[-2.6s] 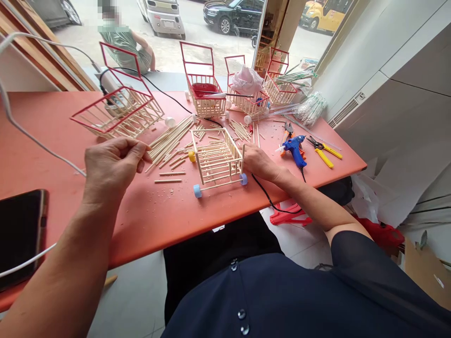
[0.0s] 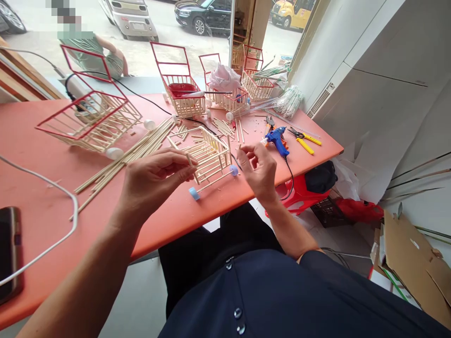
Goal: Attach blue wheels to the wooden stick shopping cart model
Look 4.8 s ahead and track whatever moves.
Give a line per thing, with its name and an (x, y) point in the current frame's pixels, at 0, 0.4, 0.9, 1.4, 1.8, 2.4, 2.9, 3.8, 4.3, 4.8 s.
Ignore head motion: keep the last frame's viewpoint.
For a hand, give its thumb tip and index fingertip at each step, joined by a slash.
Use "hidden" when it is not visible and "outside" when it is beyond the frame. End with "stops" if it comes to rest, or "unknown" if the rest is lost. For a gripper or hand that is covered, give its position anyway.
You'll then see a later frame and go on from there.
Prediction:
short wooden stick: hidden hidden hidden hidden (246, 151) (212, 168) (211, 167) (209, 166) (207, 166) (210, 165)
left hand: (196, 169)/(194, 170) (176, 159)/(181, 152) (155, 139)/(150, 139) (163, 157)/(159, 153) (154, 152)/(161, 152) (161, 154)/(164, 147) (168, 157)/(169, 150) (149, 148)/(151, 136) (199, 164)/(198, 160) (203, 157)/(196, 160)
right hand: (237, 148)/(236, 153) (238, 145)/(237, 147) (230, 140)/(230, 141) (229, 141)/(227, 143) (241, 146)/(243, 149) (211, 171)/(213, 174) (213, 170)/(214, 173) (213, 168)/(213, 171) (208, 168)/(211, 171) (208, 166)/(212, 172)

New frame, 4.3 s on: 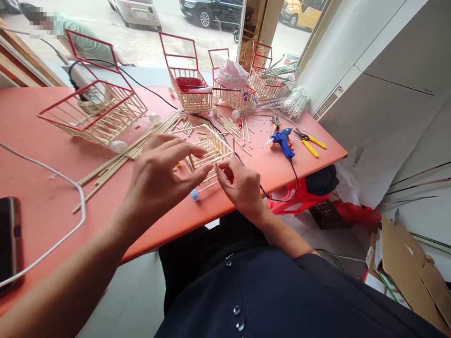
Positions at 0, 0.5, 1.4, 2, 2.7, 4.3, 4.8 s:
blue hot glue gun: (283, 140) (283, 140) (283, 140) (283, 140) (283, 140) (312, 122) (309, 125)
short wooden stick: (214, 165) (217, 164) (215, 165) (235, 174) (232, 180) (199, 196) (192, 191)
left hand: (208, 163)/(207, 159) (210, 155)/(203, 158) (211, 162)/(204, 169) (220, 175)/(217, 163) (232, 184)/(238, 180) (194, 198)/(200, 197) unknown
right hand: (215, 167)/(217, 170) (215, 165)/(218, 171) (213, 165)/(217, 170) (230, 173)/(236, 176) (231, 186)/(231, 191) (303, 130)/(299, 133) (307, 135)/(295, 142)

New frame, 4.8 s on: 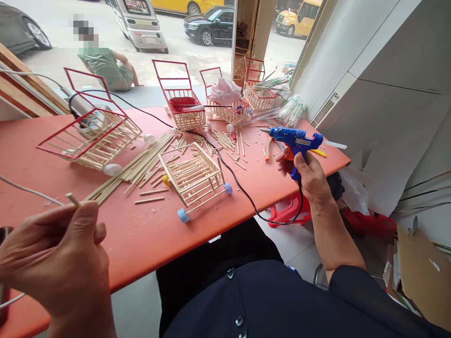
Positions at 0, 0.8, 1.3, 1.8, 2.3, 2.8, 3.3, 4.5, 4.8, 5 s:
blue hot glue gun: (296, 142) (245, 186) (217, 199) (213, 201) (212, 205) (213, 207) (211, 214) stops
short wooden stick: (178, 214) (168, 206) (170, 209) (170, 210) (166, 211) (145, 217) (149, 210) (150, 212) (148, 213) (147, 217)
right hand: (295, 151)/(287, 156) (246, 205)/(239, 208) (220, 217)/(226, 222) (215, 220)/(224, 219) (214, 222)/(226, 219) (214, 226)/(218, 223) (211, 232)/(220, 230) (216, 227)/(224, 227) (215, 230)/(221, 227) (215, 229)/(220, 227)

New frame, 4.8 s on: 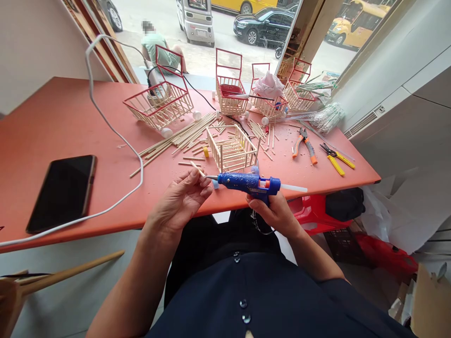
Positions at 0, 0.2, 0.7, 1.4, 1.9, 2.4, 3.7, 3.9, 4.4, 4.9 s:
blue hot glue gun: (249, 184) (249, 184) (267, 169) (308, 149) stops
short wooden stick: (199, 169) (200, 170) (182, 168) (222, 179) (235, 179) (234, 177) (231, 165) (230, 165) (234, 162) (235, 162)
left hand: (208, 164)/(197, 177) (207, 171)/(200, 179) (198, 167)/(183, 170) (226, 180)/(220, 185) (235, 178)/(231, 185) (236, 175)/(232, 186) (221, 158)/(221, 148) (225, 161)/(225, 140) (228, 159)/(228, 155) (229, 158)/(227, 162)
right hand: (245, 199)/(247, 201) (245, 198)/(246, 201) (270, 184)/(267, 171) (305, 155)/(314, 151) (240, 180)/(239, 180) (231, 177)/(234, 179) (239, 164)/(239, 168) (238, 163)/(238, 168) (240, 160)/(240, 167) (239, 159)/(240, 167)

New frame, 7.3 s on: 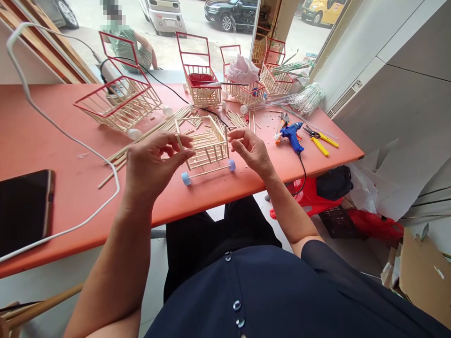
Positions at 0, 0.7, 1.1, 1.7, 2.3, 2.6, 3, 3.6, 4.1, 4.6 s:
wooden stick cart model with blue and yellow wheels: (204, 146) (204, 146) (204, 146) (204, 146) (206, 136) (205, 136) (206, 138) (204, 136) stops
left hand: (194, 150)/(190, 148) (173, 181)/(184, 176) (168, 181)/(183, 176) (173, 163)/(173, 157) (198, 152)/(189, 131) (195, 154)/(180, 134) (199, 158)/(201, 153) (204, 152)/(203, 152) (203, 151)/(203, 155) (204, 150)/(203, 158)

